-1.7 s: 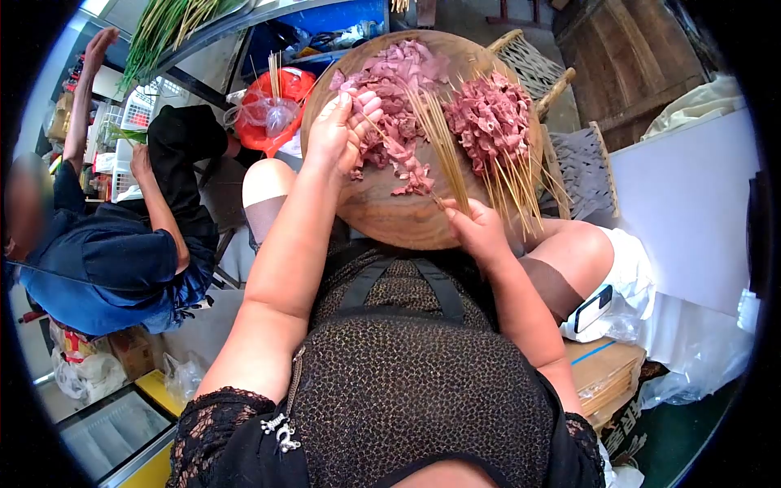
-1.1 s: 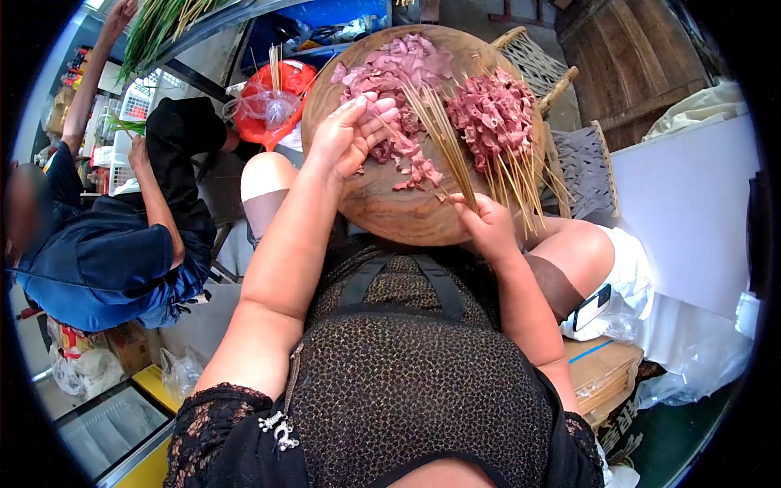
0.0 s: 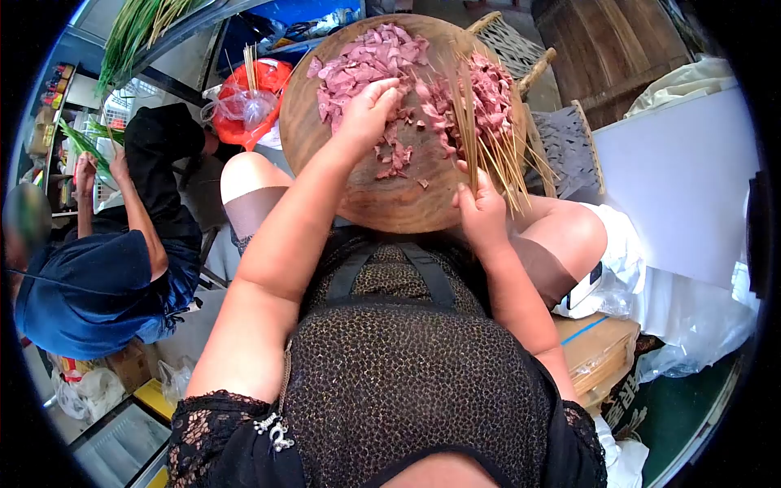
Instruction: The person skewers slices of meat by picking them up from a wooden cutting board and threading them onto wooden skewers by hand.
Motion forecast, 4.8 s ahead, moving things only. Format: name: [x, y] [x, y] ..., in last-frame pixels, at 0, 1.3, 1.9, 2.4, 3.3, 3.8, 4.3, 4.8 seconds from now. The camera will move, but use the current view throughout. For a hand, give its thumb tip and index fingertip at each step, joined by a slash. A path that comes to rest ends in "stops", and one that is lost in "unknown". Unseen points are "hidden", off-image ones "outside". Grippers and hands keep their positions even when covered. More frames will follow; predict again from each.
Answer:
bundle of bare wooden skewers: [467, 126] [454, 134] [435, 140] [435, 140] [442, 137] [440, 136] [466, 128] [441, 139]
wooden skewer for meat: hidden hidden [393, 144] [396, 146] [401, 148] [401, 143] [430, 133] [400, 147]
pale fatty meat piece: [400, 85] [400, 108] [350, 93] [359, 97] [366, 102] [394, 125] [440, 154] [418, 170]
pink meat slice: hidden hidden hidden hidden hidden hidden [380, 132] [357, 114]
left hand: [394, 93]/[400, 82] [389, 116]/[391, 105] [346, 95]/[357, 94] [346, 96]/[354, 91] [356, 96]/[373, 106] [385, 117]/[399, 128] [387, 133]/[383, 134] [351, 111]/[358, 110]
right hand: [463, 187]/[460, 170] [456, 169]/[442, 178] [435, 191]/[430, 183] [437, 192]/[431, 185] [440, 192]/[435, 184] [436, 189]/[431, 183] [453, 175]/[450, 168] [438, 191]/[433, 185]

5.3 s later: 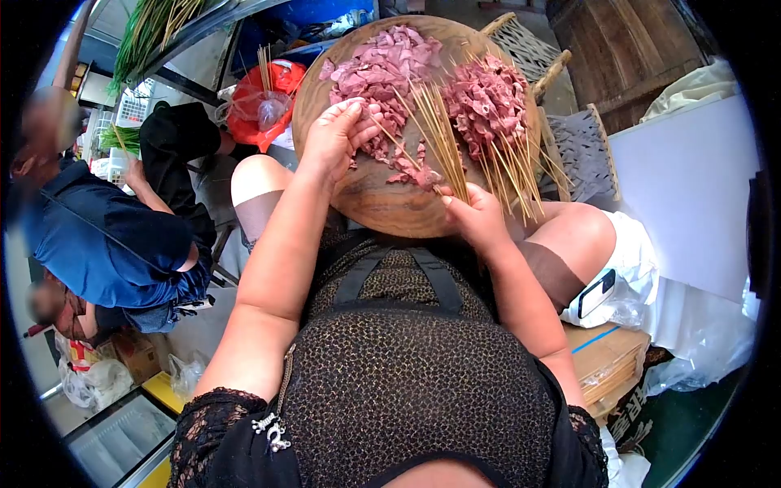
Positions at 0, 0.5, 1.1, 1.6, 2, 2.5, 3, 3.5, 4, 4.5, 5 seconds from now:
bundle of bare wooden skewers: [445, 146] [450, 145] [450, 145] [455, 139] [468, 136] [438, 148] [440, 147] [444, 146] [468, 132] [444, 140] [438, 152]
wooden skewer for meat: [408, 156] [411, 155] [411, 155] [408, 145] [428, 141] [402, 161] [404, 161] [408, 159] [424, 136] [401, 150] [400, 163]
pale fatty meat piece: [427, 179] [431, 179] [431, 179] [432, 176] [447, 166] [424, 183] [427, 183] [429, 182] [442, 160] [424, 174] [425, 187]
pink meat slice: [366, 111] [374, 117] [383, 120] [423, 161] [438, 153] [412, 171] [415, 171] [418, 171] [435, 150] [415, 164] [414, 175]
pink meat slice: hidden hidden hidden hidden [362, 128] [354, 116] [360, 117] [380, 121] [427, 140] [405, 155] [402, 166]
pink meat slice: hidden hidden hidden hidden hidden hidden hidden hidden [358, 76] [340, 103] [345, 115]
left hand: [355, 105]/[364, 102] [363, 109]/[374, 106] [374, 114]/[384, 111] [416, 154]/[425, 152] [363, 133]/[358, 120] [347, 112]/[356, 104] [351, 111]/[363, 107] [367, 117]/[379, 113] [352, 79]/[357, 66] [330, 99]/[336, 95] [330, 103]/[342, 99]
right hand: [446, 199]/[442, 192] [449, 198]/[446, 191] [446, 198]/[443, 192] [447, 192]/[443, 185] [457, 185]/[453, 179] [441, 200]/[437, 194] [443, 200]/[439, 192] [444, 199]/[440, 192] [454, 182]/[450, 176] [441, 191]/[438, 185] [441, 205]/[438, 198]

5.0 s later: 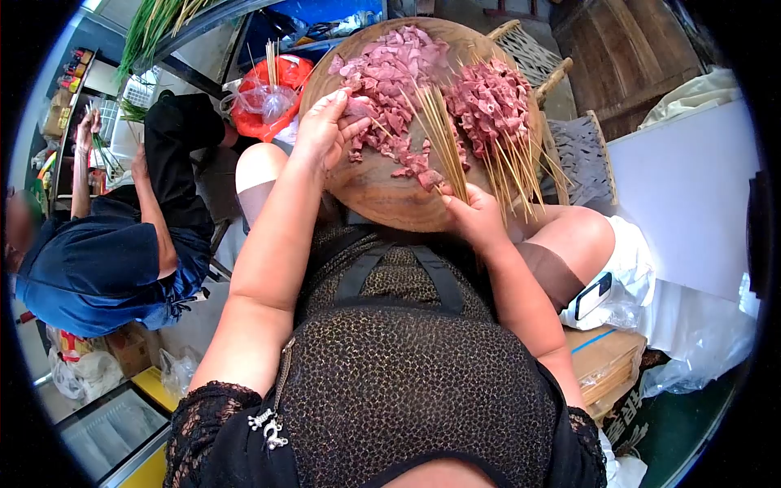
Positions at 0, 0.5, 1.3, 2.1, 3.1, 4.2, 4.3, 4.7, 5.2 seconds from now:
bundle of bare wooden skewers: [444, 146] [445, 150] [453, 141] [451, 134] [412, 134] [428, 128] [444, 128] [488, 152] [518, 179]
wooden skewer for meat: [406, 156] [405, 159] [415, 153] [437, 129] [379, 144] [396, 139] [412, 140] [453, 157] [453, 157]
pink meat slice: hidden hidden hidden [374, 82] [350, 90] [378, 110] hidden hidden hidden
left hand: [341, 94]/[352, 91] [357, 112]/[353, 100] [366, 90]/[380, 93] [373, 84]/[386, 81] [341, 77]/[350, 69] [341, 70]/[389, 76] [331, 70]/[394, 73] [381, 112]/[388, 106] [395, 153]/[397, 148]
right hand: [446, 198]/[443, 192] [446, 204]/[442, 198] [451, 197]/[448, 191] [431, 187]/[431, 180] [402, 190]/[397, 185] [412, 184]/[409, 176] [426, 180]/[422, 174] [488, 205]/[488, 198] [505, 233]/[496, 234]

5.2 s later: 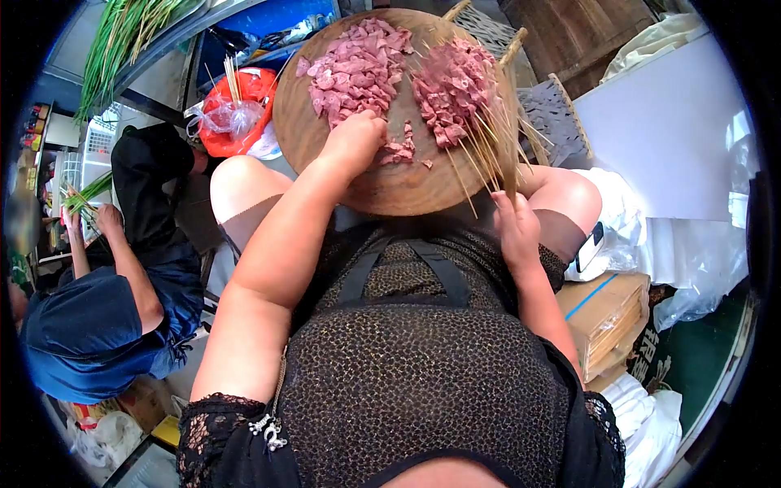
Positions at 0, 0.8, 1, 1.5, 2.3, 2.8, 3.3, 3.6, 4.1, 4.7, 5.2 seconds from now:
bundle of bare wooden skewers: [506, 144] [439, 134] [446, 133] [449, 132] [446, 106] [456, 124] [439, 140] [437, 136] [447, 139] [453, 130] [454, 131]
wooden skewer for meat: hidden [393, 137] [403, 143] [410, 146] [425, 126] [421, 128] [402, 144] [406, 145] [414, 150] [415, 140] [416, 141]
small pink meat piece: [382, 132] [342, 83] [349, 86] [363, 93] [415, 124] [432, 140] [418, 160] [420, 160] [428, 163] [430, 156] [432, 158]
pink meat slice: hidden hidden hidden hidden hidden [381, 141] [348, 92] [356, 94] [362, 94] [365, 92] [367, 103]
left hand: [380, 141]/[380, 136] [332, 83]/[342, 76] [332, 82]/[341, 75] [351, 84]/[360, 79] [409, 132]/[416, 132] [373, 152]/[375, 147] [358, 96]/[358, 85] [343, 86]/[355, 84] [353, 85]/[367, 84] [353, 80]/[369, 79] [362, 87]/[375, 89]
right hand: [504, 197]/[495, 200] [441, 191]/[439, 185] [445, 192]/[449, 185] [446, 190]/[447, 182] [436, 163]/[433, 155] [449, 179]/[447, 171] [444, 195]/[437, 186] [443, 196]/[438, 185] [461, 197]/[453, 187] [459, 191]/[453, 182] [460, 190]/[455, 183]

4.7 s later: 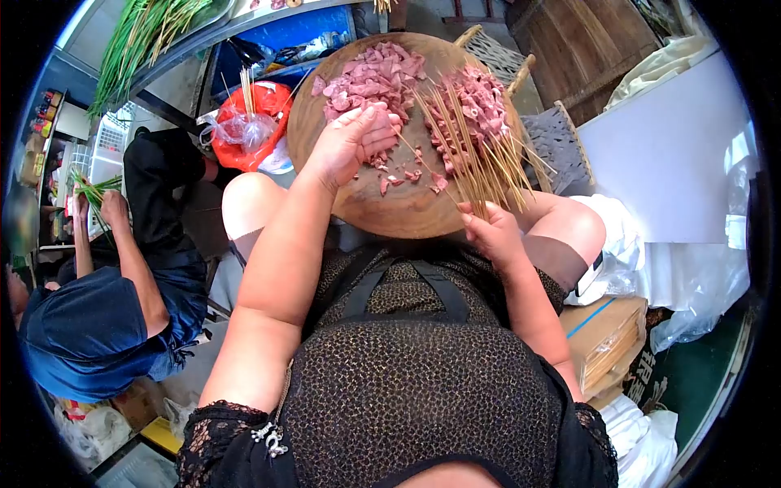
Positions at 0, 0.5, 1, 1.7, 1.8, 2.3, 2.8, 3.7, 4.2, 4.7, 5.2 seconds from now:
bundle of bare wooden skewers: [463, 159] [463, 159] [449, 153] [450, 151] [435, 153] [437, 155] [439, 152] [449, 155] [443, 156] [450, 157] [443, 152]
wooden skewer for meat: [426, 167] [426, 168] [411, 158] [415, 161] [405, 169] [407, 169] [407, 165] [415, 165] stops
pink meat slice: [381, 118] [382, 129] [419, 164] [421, 171] [414, 178] [417, 178] [417, 176] hidden hidden hidden hidden
pink meat slice: hidden hidden hidden [359, 127] [354, 115] [362, 114] [375, 129] [414, 165] hidden hidden hidden
pink meat slice: hidden hidden hidden hidden hidden hidden hidden [355, 105] [364, 116] [374, 121] [383, 121]
left hand: [370, 106]/[385, 105] [379, 114]/[391, 115] [412, 146]/[423, 148] [361, 124]/[360, 122] [357, 121]/[360, 111] [355, 106]/[366, 105] [370, 113]/[379, 112] [348, 108]/[354, 99] [354, 107]/[370, 99] [367, 109]/[381, 107] [376, 110]/[383, 104]
right hand: [465, 217]/[460, 209] [467, 216]/[462, 209] [446, 207]/[442, 200] [447, 208]/[444, 201] [441, 214]/[437, 207] [441, 214]/[437, 209] [441, 210]/[438, 204] [448, 214]/[444, 207] [448, 216]/[444, 211] [451, 217]/[447, 209] [444, 214]/[440, 208]

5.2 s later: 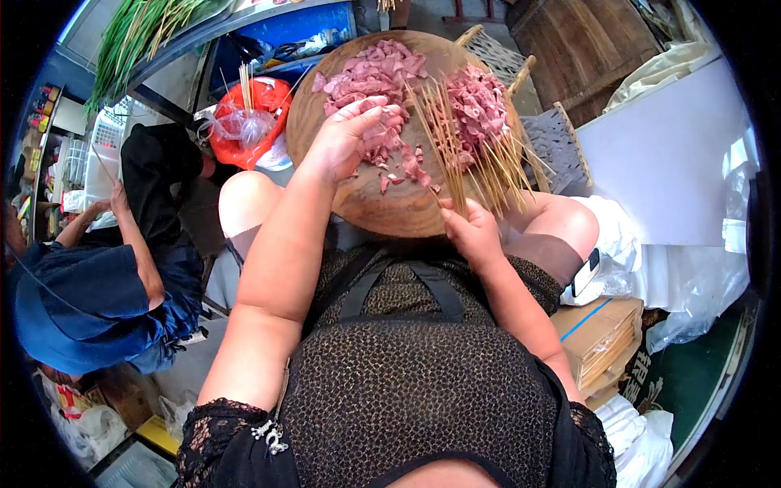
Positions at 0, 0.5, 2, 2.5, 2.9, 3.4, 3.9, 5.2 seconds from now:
bundle of bare wooden skewers: [444, 151] [442, 148] [462, 144] [442, 154] [443, 155] [435, 157] [437, 155] [524, 132]
wooden skewer for meat: [417, 168] [415, 164] [431, 154] [409, 160] [408, 160] [403, 169] [409, 169] [453, 166]
pink meat slice: hidden hidden [363, 147] [361, 128] [357, 112] [355, 111] [369, 123] hidden
left hand: [379, 108]/[386, 102] [385, 114]/[394, 108] [360, 157]/[363, 147] [361, 125]/[365, 117] [355, 117]/[354, 105] [348, 106]/[357, 103] [361, 110]/[368, 107] [374, 136]/[371, 135]
right hand: [444, 213]/[440, 206] [440, 206]/[436, 199] [449, 199]/[445, 192] [439, 207]/[437, 201] [437, 212]/[436, 205] [435, 216]/[432, 210] [439, 213]/[437, 206] [512, 185]/[503, 184]

